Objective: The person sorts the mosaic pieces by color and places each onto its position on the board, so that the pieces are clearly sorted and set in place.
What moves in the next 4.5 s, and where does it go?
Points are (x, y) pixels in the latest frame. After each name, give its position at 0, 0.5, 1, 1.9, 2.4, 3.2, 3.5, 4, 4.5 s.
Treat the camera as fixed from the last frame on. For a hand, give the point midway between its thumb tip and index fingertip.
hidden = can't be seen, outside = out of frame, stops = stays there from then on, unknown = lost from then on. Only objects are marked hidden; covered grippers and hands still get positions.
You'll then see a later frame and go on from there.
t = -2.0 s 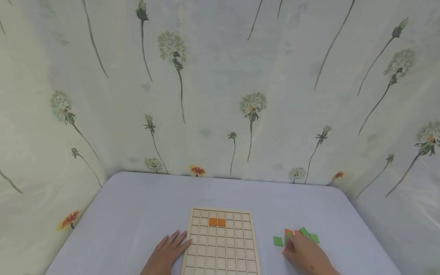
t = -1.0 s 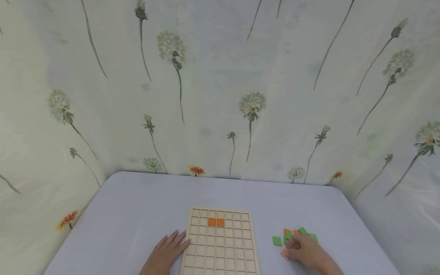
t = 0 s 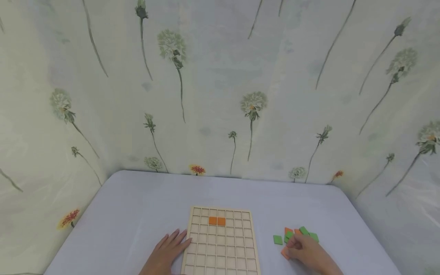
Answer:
orange square mosaic tile: (285, 253) (285, 252) (280, 249) (266, 239) (257, 229) (243, 219) (239, 219) (235, 216) (233, 215)
right hand: (293, 244) (293, 243) (288, 242) (275, 233) (266, 224) (253, 214) (248, 214) (245, 211) (242, 211)

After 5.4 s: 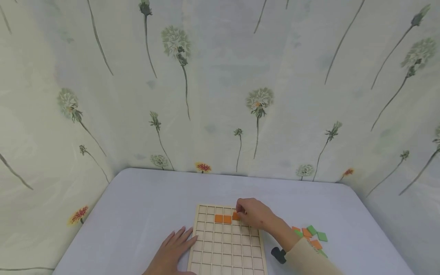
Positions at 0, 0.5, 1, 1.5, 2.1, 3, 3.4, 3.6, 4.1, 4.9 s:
right hand: (245, 211) (245, 212) (245, 214) (245, 215) (245, 216) (252, 218) (262, 217) (268, 215) (285, 216) (309, 221)

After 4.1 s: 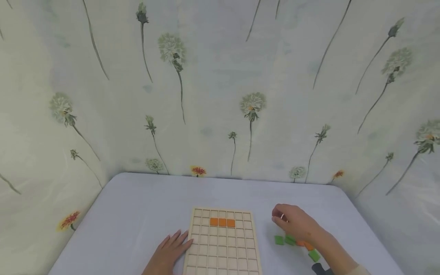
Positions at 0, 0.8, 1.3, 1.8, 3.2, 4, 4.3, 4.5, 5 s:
right hand: (279, 217) (301, 221) (303, 227) (304, 227) (309, 232) stops

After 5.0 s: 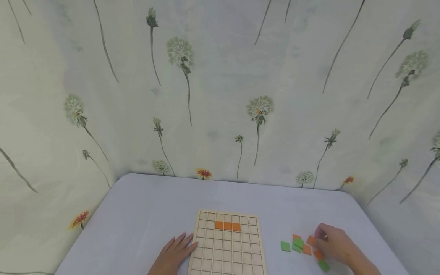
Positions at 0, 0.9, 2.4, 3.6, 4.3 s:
orange square mosaic tile: (311, 241) (306, 236) (278, 225) (258, 219) (251, 220)
right hand: (318, 237) (314, 232) (287, 221) (268, 215) (262, 216)

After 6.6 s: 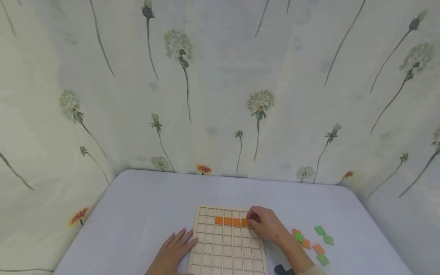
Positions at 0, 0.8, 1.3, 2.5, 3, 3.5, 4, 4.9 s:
right hand: (255, 217) (255, 216) (255, 215) (265, 216) (276, 219) (290, 221) (302, 225) (312, 235)

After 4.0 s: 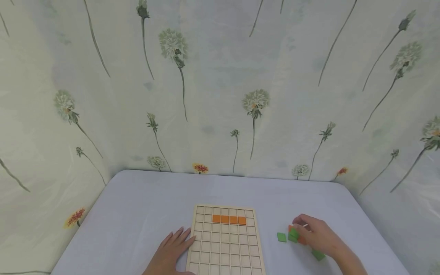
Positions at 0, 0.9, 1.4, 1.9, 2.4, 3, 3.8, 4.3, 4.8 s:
orange square mosaic tile: hidden hidden hidden (309, 248) (308, 246) (304, 244) (283, 235) (269, 227) (248, 224)
right hand: (297, 222) (308, 232) (313, 236) (314, 242) (313, 242) (312, 240) (292, 230) (278, 223) (259, 219)

